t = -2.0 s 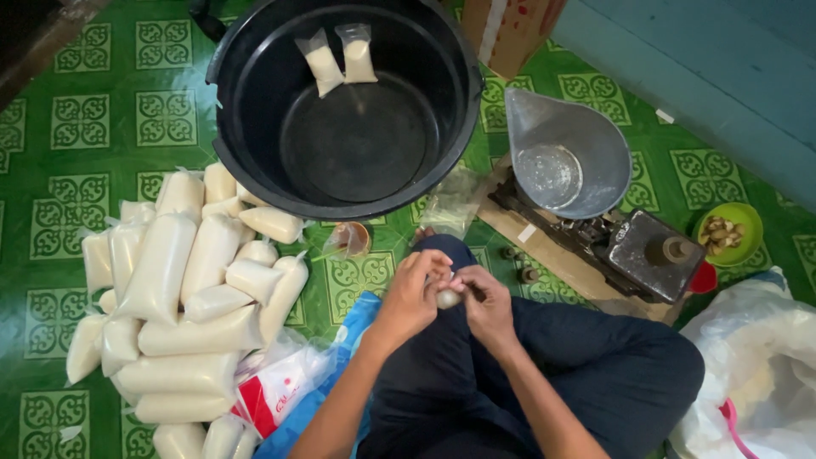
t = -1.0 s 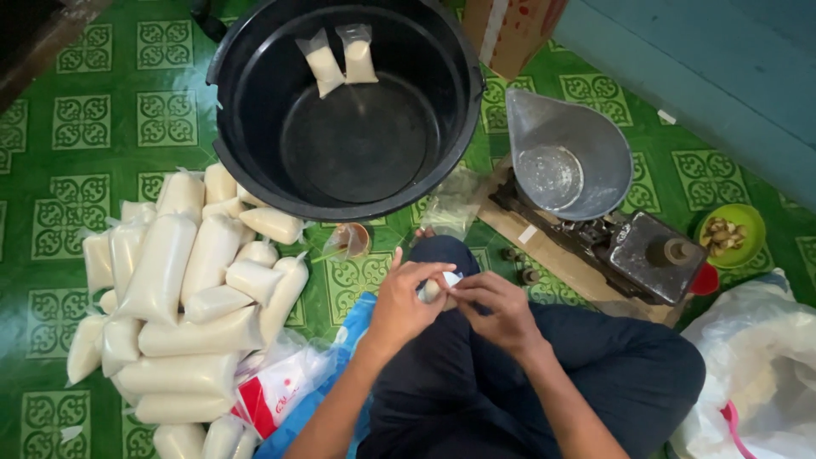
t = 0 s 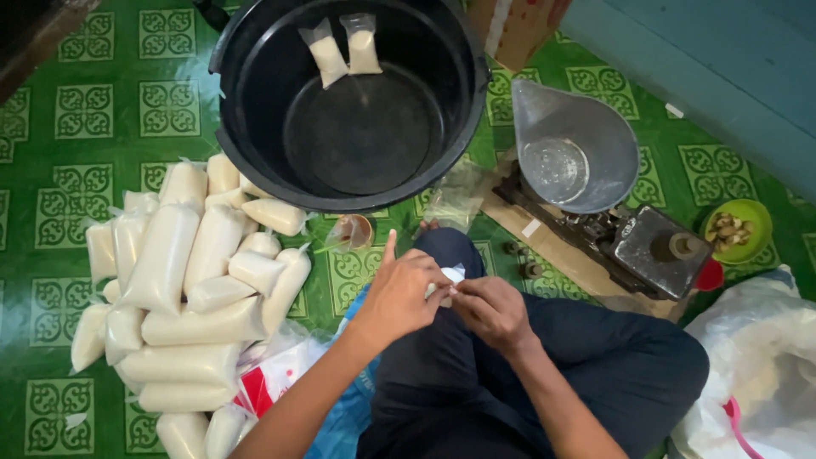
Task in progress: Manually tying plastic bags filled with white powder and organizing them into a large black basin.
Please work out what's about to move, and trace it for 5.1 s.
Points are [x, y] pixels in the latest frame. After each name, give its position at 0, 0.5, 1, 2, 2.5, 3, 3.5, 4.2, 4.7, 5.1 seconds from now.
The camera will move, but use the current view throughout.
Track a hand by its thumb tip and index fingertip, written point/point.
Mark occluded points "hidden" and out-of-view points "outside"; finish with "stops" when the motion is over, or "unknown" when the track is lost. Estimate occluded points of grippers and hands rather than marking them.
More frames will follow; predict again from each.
small plastic bag of white powder: [447, 283] [445, 282] [453, 279] [445, 294] [446, 290] [447, 288] [446, 289] [447, 288] [445, 288] [476, 298]
left hand: [444, 293]/[447, 291] [446, 293]/[441, 288] [445, 301]/[438, 289] [443, 293]/[439, 290] [448, 283]/[439, 281] [442, 273]/[442, 269] [449, 281]/[447, 277] [444, 268]/[444, 273] [454, 316]/[430, 270] [495, 324]/[466, 274]
right hand: [448, 292]/[454, 297] [449, 289]/[453, 285] [448, 292]/[450, 297] [451, 299]/[455, 302] [458, 284]/[455, 289] [456, 290]/[457, 292] [445, 294]/[456, 291] [446, 289]/[451, 294] [471, 286]/[469, 281] [514, 299]/[500, 275]

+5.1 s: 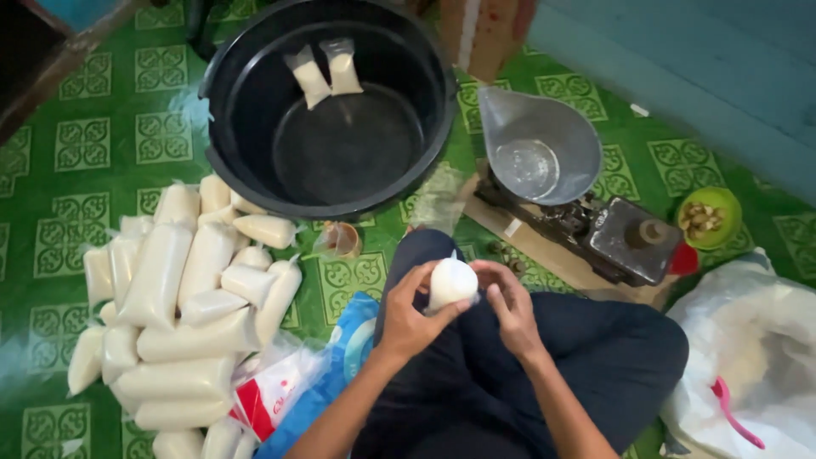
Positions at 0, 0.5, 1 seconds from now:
small plastic bag of white powder: [453, 284] [503, 310] [458, 320]
left hand: [470, 305]/[441, 261] [494, 342]/[472, 282] [450, 356]/[431, 300]
right hand: [489, 283]/[476, 263] [513, 341]/[517, 293] [487, 338]/[487, 296]

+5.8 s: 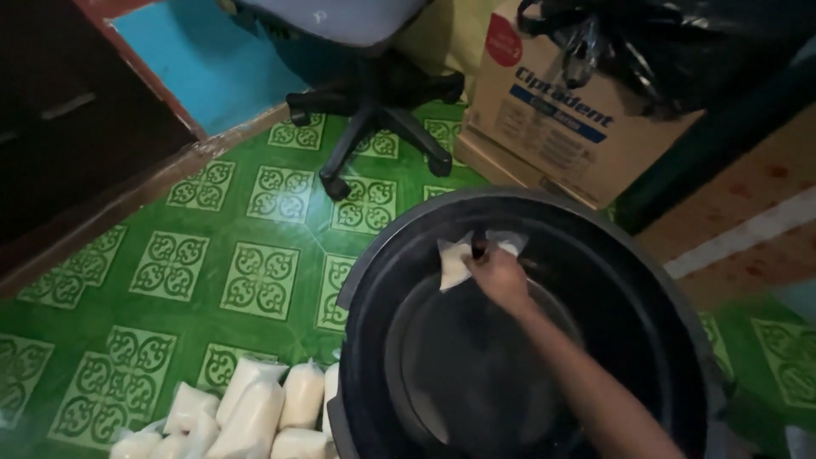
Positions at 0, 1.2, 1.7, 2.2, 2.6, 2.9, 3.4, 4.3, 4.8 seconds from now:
small plastic bag of white powder: [456, 264] outside outside hidden hidden outside outside outside outside
right hand: [466, 260]/[477, 255] outside outside unknown

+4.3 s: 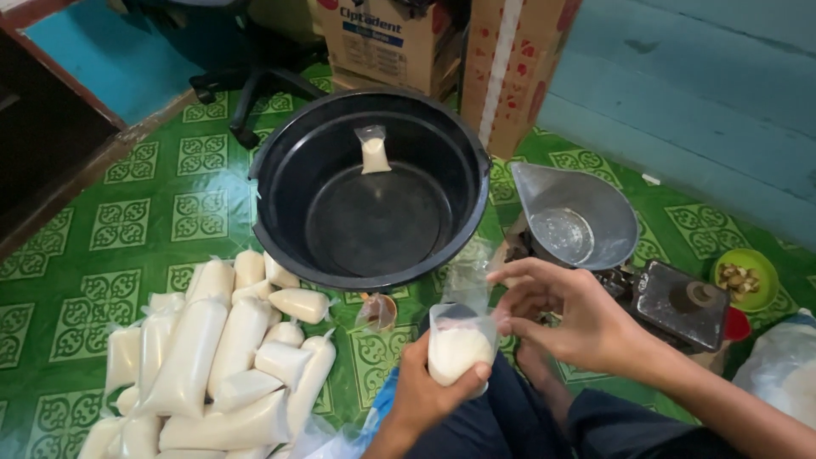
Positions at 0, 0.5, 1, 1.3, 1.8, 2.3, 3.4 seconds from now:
small plastic bag of white powder: [459, 348] [461, 349] [461, 372] [467, 381] [460, 419] [470, 349] [471, 365]
left hand: [485, 366]/[469, 335] [490, 366]/[471, 336] [500, 380]/[475, 361] [497, 401]/[462, 338] [481, 446]/[465, 393] [494, 367]/[473, 334] [499, 399]/[493, 339]
right hand: [498, 328]/[486, 285] [491, 309]/[477, 288] [441, 342]/[488, 341] [444, 347]/[492, 346] [458, 393]/[502, 370] [543, 294]/[474, 289] [478, 319]/[450, 317]

